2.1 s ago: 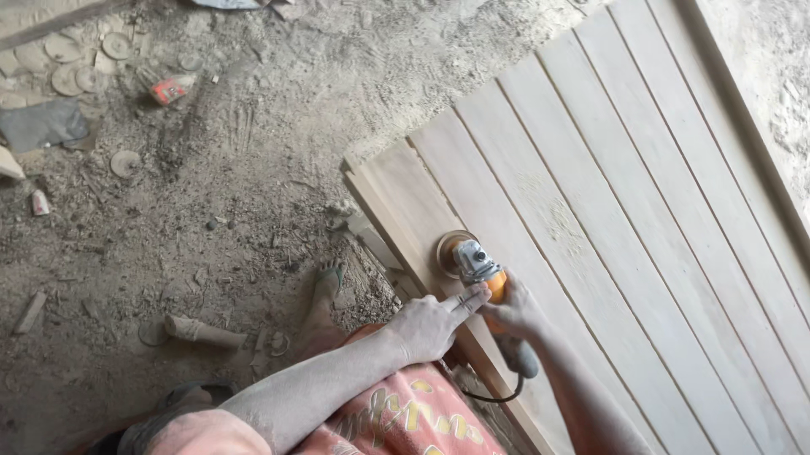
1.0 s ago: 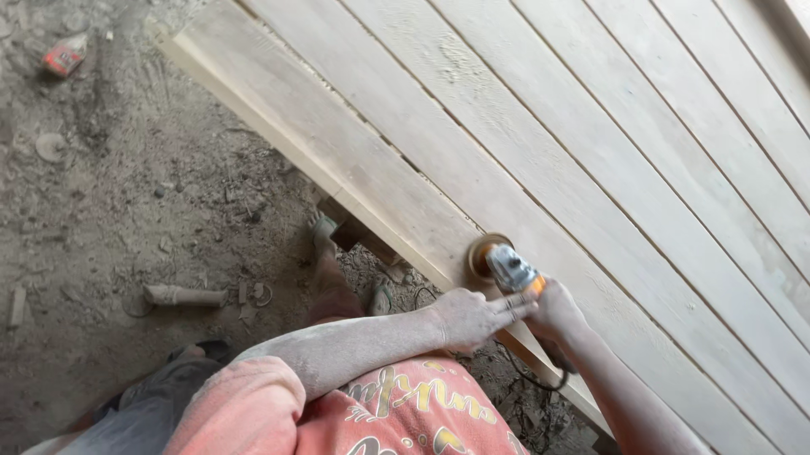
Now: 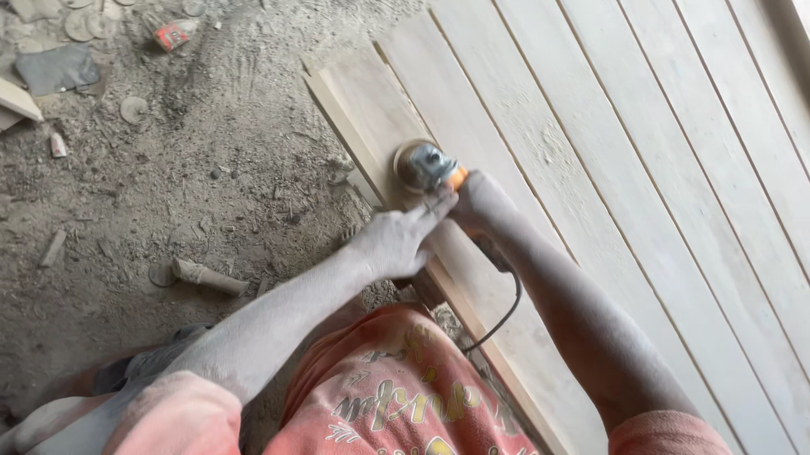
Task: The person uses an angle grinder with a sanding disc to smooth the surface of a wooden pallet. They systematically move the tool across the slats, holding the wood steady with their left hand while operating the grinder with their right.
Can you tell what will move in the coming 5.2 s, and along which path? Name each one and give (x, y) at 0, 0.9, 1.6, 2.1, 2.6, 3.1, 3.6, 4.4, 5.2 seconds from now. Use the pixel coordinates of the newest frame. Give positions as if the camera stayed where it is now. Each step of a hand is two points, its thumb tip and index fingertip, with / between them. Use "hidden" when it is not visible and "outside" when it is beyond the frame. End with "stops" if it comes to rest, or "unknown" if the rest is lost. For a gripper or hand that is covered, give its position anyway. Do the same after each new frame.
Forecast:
orange angle grinder: (456, 181) (616, 394) (492, 221) (498, 200) (629, 389) outside (593, 308) (456, 164) outside
left hand: (430, 246)/(449, 189) (567, 431)/(623, 414) (462, 289)/(485, 229) (457, 276)/(493, 208) (581, 447)/(630, 408) outside (544, 369)/(589, 324) (405, 244)/(439, 170) outside
right hand: (437, 205)/(457, 199) (583, 400)/(592, 387) (466, 234)/(491, 241) (471, 222)/(494, 223) (595, 392)/(603, 386) (635, 452)/(638, 448) (566, 323)/(576, 318) (434, 185)/(454, 181) outside

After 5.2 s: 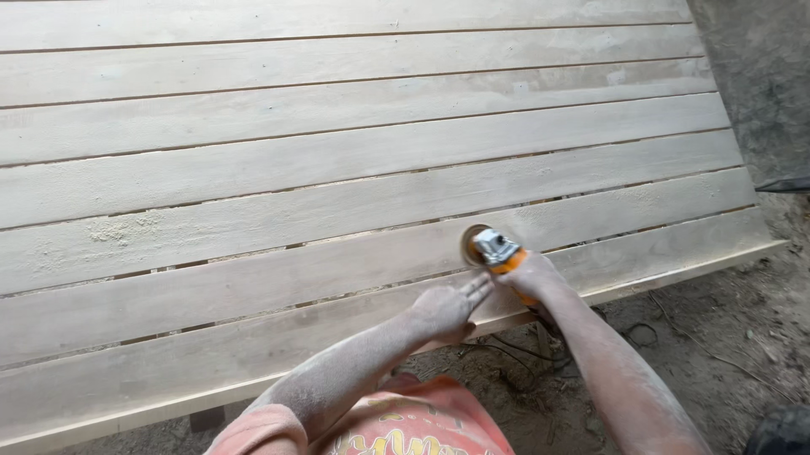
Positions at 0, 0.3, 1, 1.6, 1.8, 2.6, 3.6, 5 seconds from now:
orange angle grinder: (510, 265) (562, 254) (321, 290) (572, 251) (630, 236) (555, 252) (502, 297) (452, 223)
left hand: (465, 328)/(488, 282) (386, 344)/(392, 313) (221, 351)/(193, 325) (236, 351)/(196, 335) (283, 331)/(235, 325) (335, 315)/(299, 315) (310, 305)/(313, 317) (370, 239)/(348, 221)
right hand: (498, 281)/(511, 273) (539, 255)/(556, 249) (375, 297)/(389, 277) (551, 258)/(562, 240) (612, 238)/(624, 229) (550, 267)/(554, 253) (498, 320)/(502, 298) (443, 240)/(455, 226)

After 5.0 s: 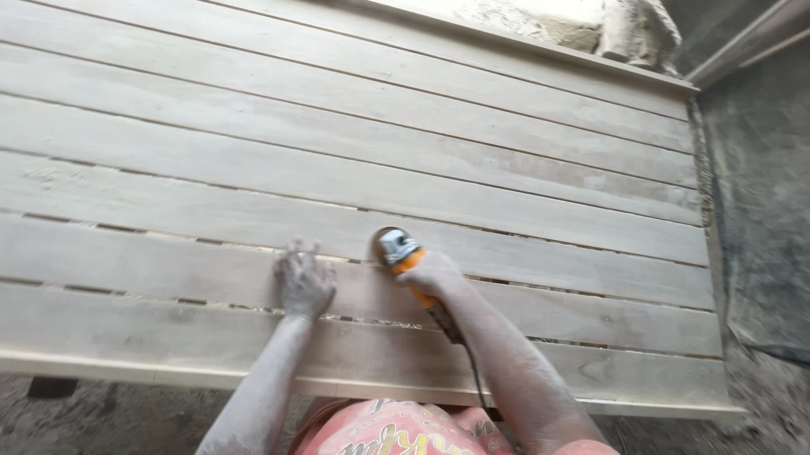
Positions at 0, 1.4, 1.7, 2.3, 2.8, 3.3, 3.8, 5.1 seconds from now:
orange angle grinder: (414, 270) (689, 287) (674, 305) (684, 303) (641, 289) (486, 269) (378, 272) (280, 244)
left hand: (330, 264)/(314, 242) (364, 235)/(329, 208) (368, 239)/(331, 212) (367, 243)/(331, 217) (370, 244)/(334, 214) (364, 241)/(348, 211) (204, 231)/(170, 203) (168, 212)/(149, 184)
right hand: (398, 285)/(418, 274) (672, 270)/(677, 271) (658, 287)/(663, 291) (665, 287)/(677, 296) (624, 277)/(632, 282) (468, 277)/(480, 266) (357, 283)/(381, 274) (251, 248)/(279, 235)

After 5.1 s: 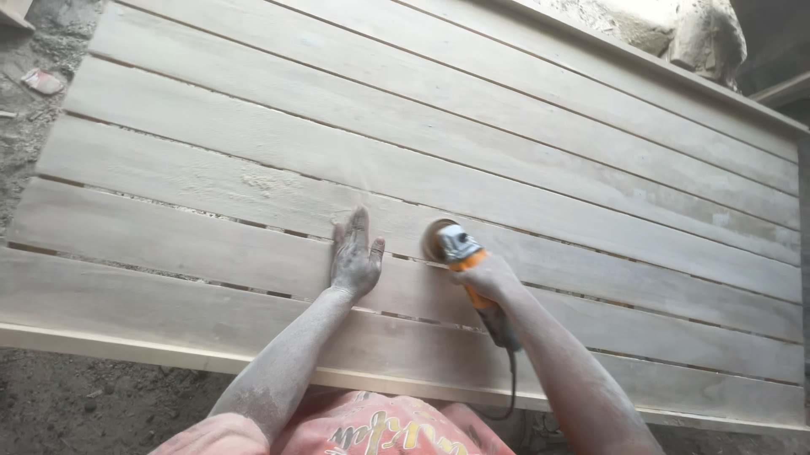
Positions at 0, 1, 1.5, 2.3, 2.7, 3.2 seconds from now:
orange angle grinder: (475, 277) (628, 301) (404, 258) (244, 238) (325, 246) (239, 158)
left hand: (380, 238)/(360, 209) (281, 237)/(233, 202) (353, 320)/(333, 271) (209, 304)/(205, 238) (277, 278)/(314, 228) (229, 206)/(209, 137)
right hand: (452, 279)/(467, 266) (609, 285)/(614, 276) (383, 264)/(397, 254) (232, 239)/(270, 230) (324, 247)/(340, 233) (217, 158)/(242, 158)

